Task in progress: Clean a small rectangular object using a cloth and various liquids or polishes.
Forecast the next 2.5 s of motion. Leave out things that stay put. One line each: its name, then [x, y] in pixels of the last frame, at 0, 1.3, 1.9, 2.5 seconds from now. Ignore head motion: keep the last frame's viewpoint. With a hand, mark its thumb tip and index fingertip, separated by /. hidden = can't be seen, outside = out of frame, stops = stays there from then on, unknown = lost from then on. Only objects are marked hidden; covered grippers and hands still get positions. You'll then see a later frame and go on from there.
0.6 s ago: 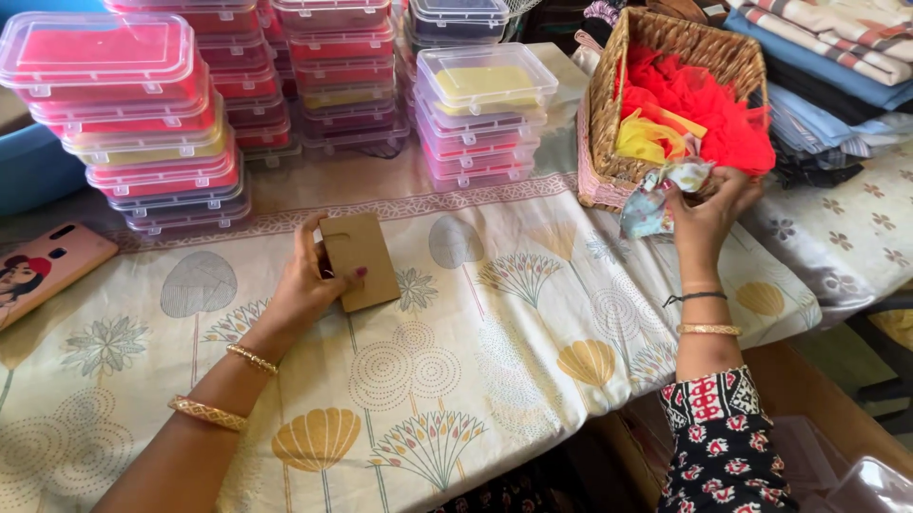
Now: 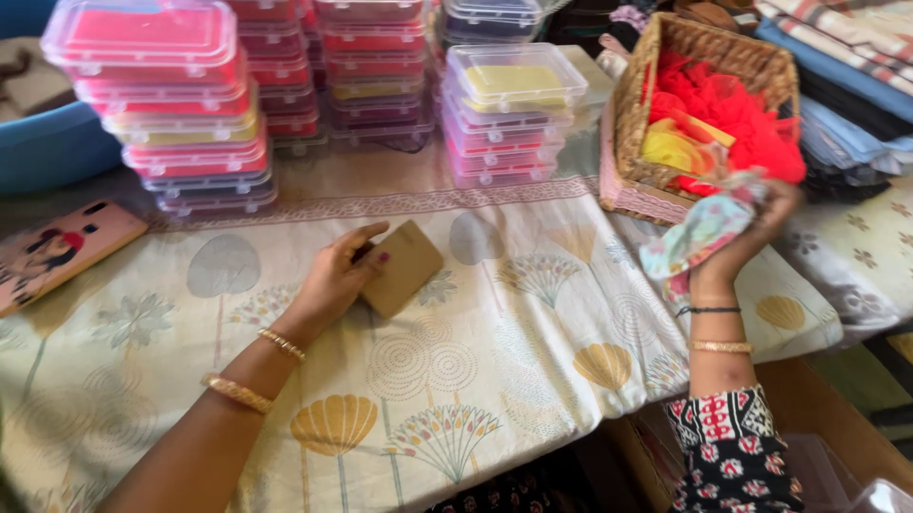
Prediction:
light blue floral cloth: [696, 237] [433, 311] [439, 314] [485, 300]
left hand: [385, 262]/[385, 227] [396, 306]/[375, 201] [401, 310]/[383, 206] [405, 311]/[392, 213]
right hand: [746, 190]/[755, 186] [401, 294]/[380, 279] [397, 294]/[378, 285] [447, 253]/[426, 254]

